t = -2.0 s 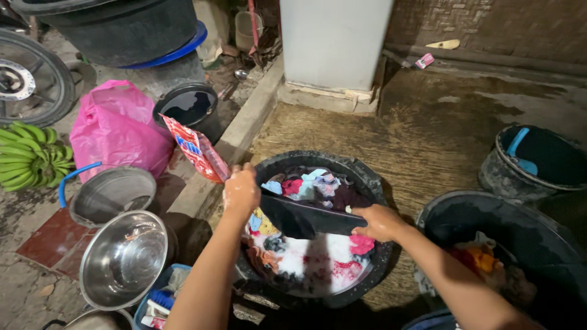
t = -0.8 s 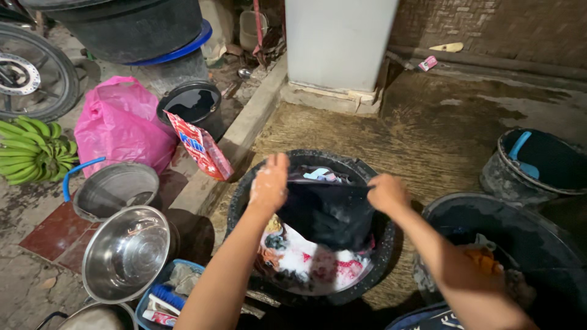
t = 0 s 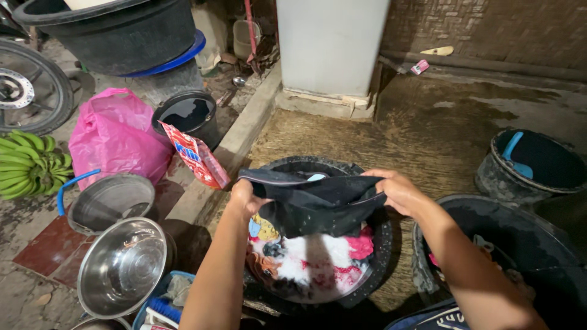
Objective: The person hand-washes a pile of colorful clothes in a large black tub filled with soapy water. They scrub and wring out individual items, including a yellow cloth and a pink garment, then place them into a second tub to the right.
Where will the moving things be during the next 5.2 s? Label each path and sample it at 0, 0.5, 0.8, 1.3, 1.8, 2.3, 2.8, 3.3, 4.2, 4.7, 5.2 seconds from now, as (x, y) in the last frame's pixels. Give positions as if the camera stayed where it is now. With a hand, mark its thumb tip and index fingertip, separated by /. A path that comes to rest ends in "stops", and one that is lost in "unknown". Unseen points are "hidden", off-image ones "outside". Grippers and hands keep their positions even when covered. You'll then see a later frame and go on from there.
black garment: (316, 204) (317, 209) (320, 212) (327, 220) (322, 206) (321, 244) (323, 247) (323, 246) (318, 218) (328, 237) (329, 234)
left hand: (253, 174)/(264, 171) (240, 183)/(242, 168) (242, 187)/(252, 178) (263, 228)/(268, 207) (316, 175)/(327, 178) (314, 232)/(308, 215) (326, 263)/(318, 248) (323, 247)/(320, 249) (299, 196)/(324, 200) (319, 209)/(332, 211) (316, 201)/(322, 206)
right hand: (375, 192)/(362, 182) (387, 186)/(389, 184) (374, 192)/(367, 186) (369, 195)/(373, 184) (322, 197)/(343, 153) (326, 232)/(326, 219) (333, 252)/(324, 241) (332, 250)/(334, 252) (315, 210)/(316, 202) (323, 203)/(327, 208) (321, 197)/(334, 207)

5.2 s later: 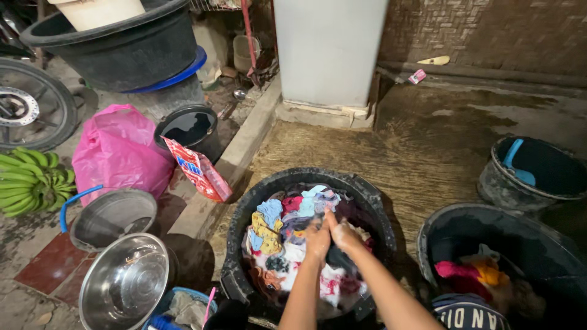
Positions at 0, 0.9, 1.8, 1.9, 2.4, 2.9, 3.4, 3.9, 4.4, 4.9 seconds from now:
black garment: (336, 251) (337, 244) (322, 247) (331, 247) (308, 244) (325, 246) (325, 235) (331, 247) (320, 242) (338, 251)
left hand: (322, 218)/(328, 222) (319, 222)/(340, 227) (314, 229)/(326, 234) (321, 228)/(327, 235) (306, 223)/(313, 229) (317, 223)/(322, 219) (327, 225)/(331, 226) (319, 225)/(320, 230) (314, 222)/(317, 227) (329, 230)/(327, 230)
right hand: (327, 214)/(340, 223) (326, 226)/(330, 224) (319, 243)/(321, 237) (331, 227)/(335, 233) (305, 250)/(313, 241) (318, 249)/(326, 204) (314, 238)/(322, 232) (328, 227)/(330, 233) (316, 241)/(321, 236) (342, 231)/(345, 234)

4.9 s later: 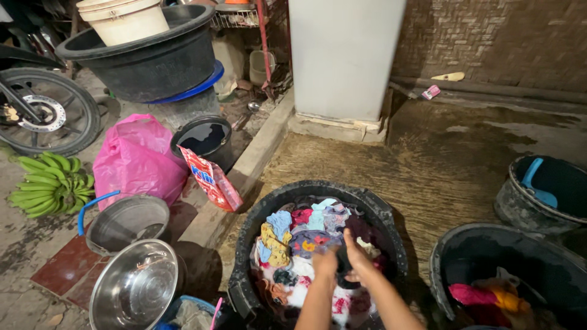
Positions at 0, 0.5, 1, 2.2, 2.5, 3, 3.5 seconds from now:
black garment: (343, 266) (327, 259) (345, 258) (332, 261) (336, 258) (317, 248) (342, 261)
left hand: (335, 244)/(333, 244) (324, 241)/(339, 246) (326, 240)/(338, 250) (329, 235)/(325, 227) (328, 229)/(329, 226) (324, 239)/(337, 247) (338, 243)/(330, 246)
right hand: (348, 245)/(351, 248) (317, 256)/(323, 263) (321, 255)/(322, 257) (333, 265)/(339, 215) (331, 251)/(329, 221) (318, 253)/(330, 263) (337, 247)/(337, 242)

